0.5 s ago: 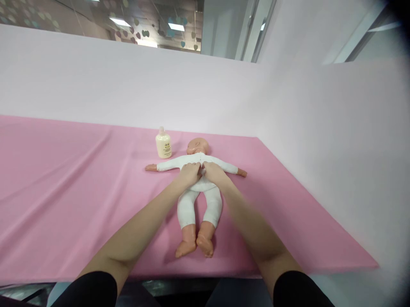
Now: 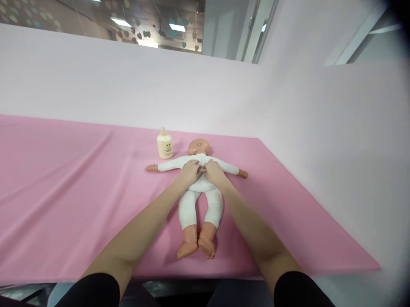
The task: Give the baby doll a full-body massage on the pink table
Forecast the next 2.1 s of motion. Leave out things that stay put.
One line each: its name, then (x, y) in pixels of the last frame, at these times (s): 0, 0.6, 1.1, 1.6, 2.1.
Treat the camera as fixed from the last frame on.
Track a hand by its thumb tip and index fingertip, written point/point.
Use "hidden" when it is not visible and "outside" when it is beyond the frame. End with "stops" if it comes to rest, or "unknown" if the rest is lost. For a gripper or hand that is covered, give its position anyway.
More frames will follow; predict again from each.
left hand: (202, 171)/(202, 169) (200, 167)/(201, 161) (195, 166)/(199, 163) (187, 163)/(186, 170) (185, 164)/(184, 171)
right hand: (208, 170)/(204, 169) (206, 166)/(203, 161) (209, 164)/(207, 165) (213, 164)/(216, 171) (213, 165)/(219, 169)

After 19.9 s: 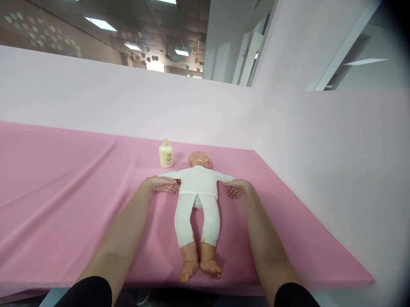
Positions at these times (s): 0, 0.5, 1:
left hand: (178, 182)/(179, 187) (177, 167)/(181, 172) (196, 178)/(197, 169)
right hand: (222, 183)/(227, 192) (220, 175)/(222, 178) (197, 179)/(198, 170)

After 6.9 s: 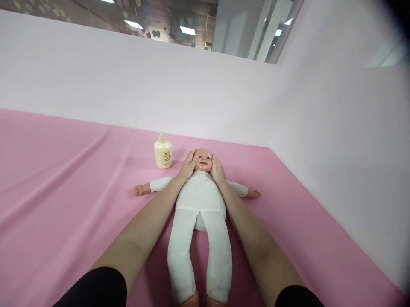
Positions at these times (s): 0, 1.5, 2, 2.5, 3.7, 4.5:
left hand: (198, 156)/(198, 149) (195, 155)/(196, 150) (199, 158)/(197, 148) (192, 153)/(195, 150) (193, 154)/(195, 151) (201, 166)/(196, 149)

